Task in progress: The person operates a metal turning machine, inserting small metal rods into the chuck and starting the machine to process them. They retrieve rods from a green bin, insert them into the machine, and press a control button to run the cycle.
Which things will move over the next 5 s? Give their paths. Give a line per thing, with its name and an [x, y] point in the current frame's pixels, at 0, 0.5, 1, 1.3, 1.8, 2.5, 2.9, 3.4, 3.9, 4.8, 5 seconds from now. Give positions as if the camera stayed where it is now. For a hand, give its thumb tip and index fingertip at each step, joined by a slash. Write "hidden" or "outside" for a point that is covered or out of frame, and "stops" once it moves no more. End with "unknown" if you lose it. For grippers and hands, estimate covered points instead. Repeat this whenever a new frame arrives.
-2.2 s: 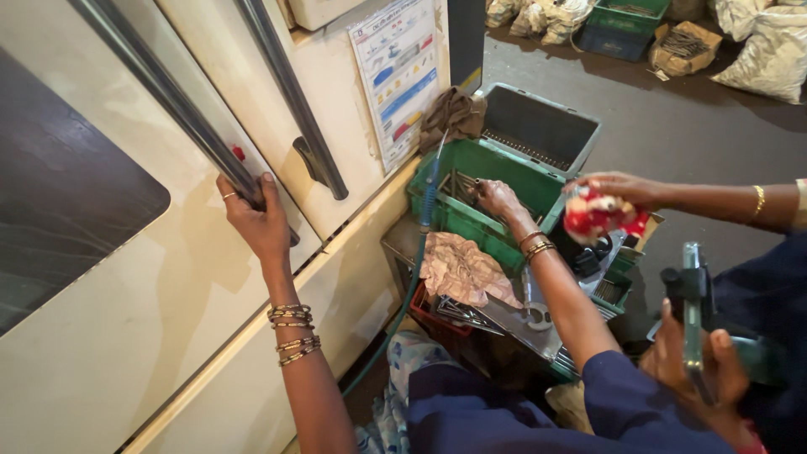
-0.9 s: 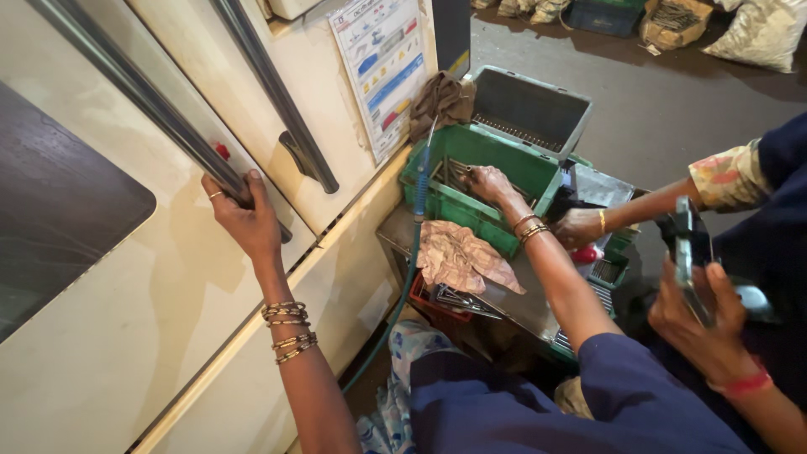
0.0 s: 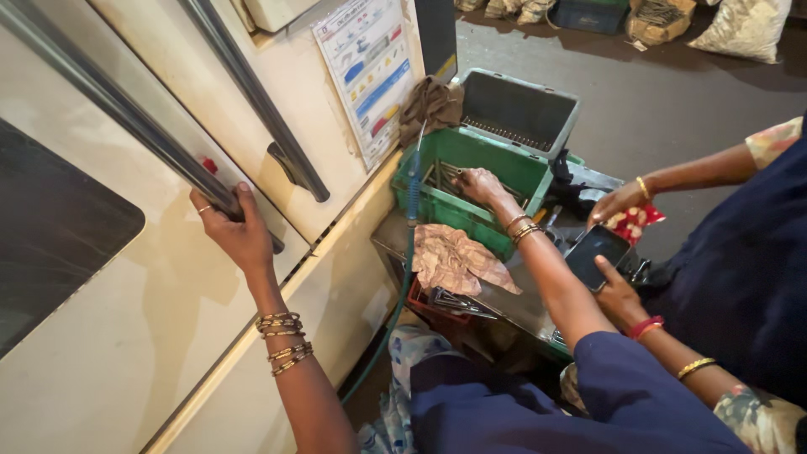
left hand: [243, 185]/[207, 164] [243, 186]/[210, 166] [212, 141]/[212, 133] [219, 152]/[226, 145] [220, 157]/[227, 155] [228, 161]/[231, 157] [230, 162]/[233, 158] stops

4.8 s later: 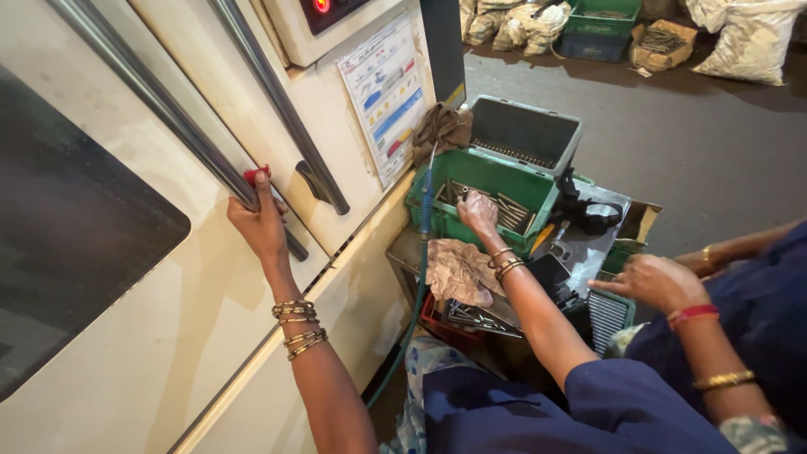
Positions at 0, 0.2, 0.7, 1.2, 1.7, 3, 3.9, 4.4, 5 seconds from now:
cream sliding machine door with window and bar handle: [161, 240] [161, 239] [163, 244] [160, 245] [171, 237] [155, 261] outside outside outside
small metal rod: [463, 197] [461, 196] [462, 197] [463, 195] [467, 195] [461, 191] [451, 187] [455, 184] [457, 176]
left hand: [260, 173]/[267, 176] [259, 172]/[267, 176] [261, 174]/[269, 180] [258, 174]/[268, 180] [257, 175]/[265, 182] [224, 193]/[235, 200] [38, 371]/[64, 366] outside outside
right hand: [457, 197]/[469, 197] [457, 197]/[470, 198] [458, 198]/[471, 199] [459, 196]/[471, 195] [464, 198]/[472, 192] [461, 195]/[468, 193] [447, 185]/[473, 195] [447, 181]/[475, 187] [454, 169]/[461, 176]

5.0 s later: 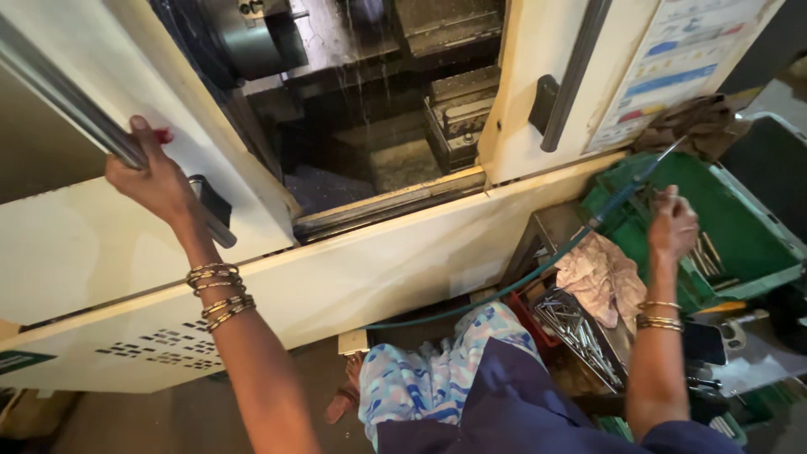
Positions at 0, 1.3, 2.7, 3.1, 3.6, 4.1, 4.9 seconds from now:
cream sliding machine door with window and bar handle: [95, 183] [109, 181] [72, 157] [77, 156] [80, 157] [80, 153] [91, 147]
small metal rod: [661, 197] hidden [311, 20] [315, 20] [313, 16] [315, 17] [310, 2]
left hand: [135, 116]/[161, 133] [143, 125]/[162, 142] [138, 148]/[144, 167] [139, 148]/[144, 165] [137, 150]/[138, 164] [141, 149]/[140, 163] [151, 152]/[149, 167]
right hand: [668, 187]/[662, 199] [666, 189]/[655, 181] [307, 21]/[311, 32] [310, 14]/[315, 20] [309, 9]/[314, 16] [311, 11]/[313, 17] [325, 114]/[329, 95]

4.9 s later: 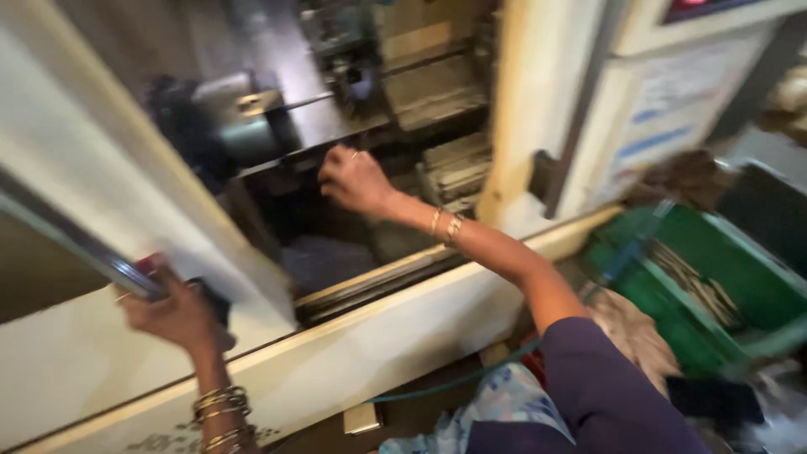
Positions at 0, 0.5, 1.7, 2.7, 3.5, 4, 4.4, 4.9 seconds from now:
cream sliding machine door with window and bar handle: [101, 259] [253, 268] [416, 229] [470, 214] [421, 199] stops
crumpled pink rag: [630, 334] [630, 334] [606, 342] [604, 342] [513, 350] [495, 359] [492, 371] [518, 364]
left hand: [161, 260]/[158, 273] [256, 213]/[259, 218] [409, 187]/[392, 186] [480, 174]/[463, 163] [530, 360]/[507, 330] [519, 362]/[500, 332] [517, 373]/[496, 341] [542, 384]/[517, 333]
right hand: [328, 197]/[331, 180] [642, 75]/[667, 62] [561, 341]/[594, 312] [581, 332]/[593, 316] [530, 361]/[507, 352] [547, 353]/[507, 349] [521, 361]/[500, 361] [538, 389]/[530, 373]

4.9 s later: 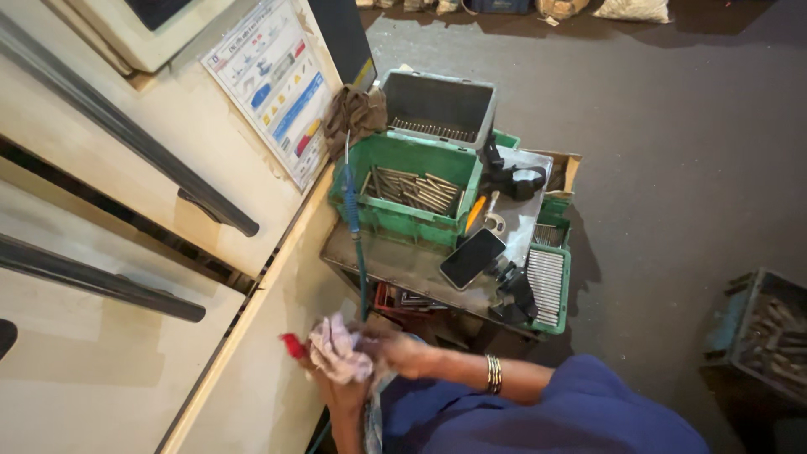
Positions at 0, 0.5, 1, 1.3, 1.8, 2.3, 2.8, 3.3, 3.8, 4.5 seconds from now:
cream sliding machine door with window and bar handle: [88, 325] [88, 325] [88, 325] [44, 319] [9, 331] [3, 334] [23, 335] [48, 336] stops
crumpled pink rag: [338, 349] [395, 266] [386, 256] stops
small metal rod: hidden hidden hidden hidden hidden hidden [411, 185] [407, 163] [393, 168] [408, 179]
left hand: [367, 345]/[318, 328] [179, 337]/[97, 387] [89, 267]/outside [40, 237]/outside [72, 249]/[86, 243] [71, 245]/[92, 245] [81, 246]/[96, 249] [83, 246]/[87, 254] stops
right hand: [362, 355]/[350, 348] [396, 275]/[393, 255] [383, 263]/[382, 251] [386, 198]/[390, 190] [391, 199]/[409, 187] [392, 202]/[409, 187] [408, 197]/[410, 197] [407, 163]/[406, 160] [402, 150]/[404, 147] [402, 185]/[406, 177]

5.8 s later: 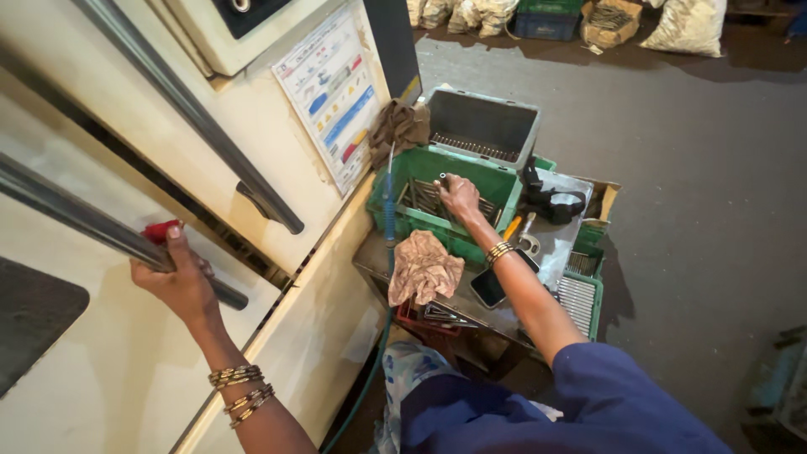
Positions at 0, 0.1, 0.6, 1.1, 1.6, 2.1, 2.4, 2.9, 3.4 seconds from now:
cream sliding machine door with window and bar handle: [103, 296] [100, 296] [68, 309] [64, 308] [83, 287] [87, 279] [79, 278] [81, 276] [91, 274]
left hand: [175, 226]/[172, 232] [173, 223]/[173, 231] [173, 220]/[175, 228] [176, 216]/[184, 223] [193, 203]/[203, 210] [193, 204]/[194, 214] stops

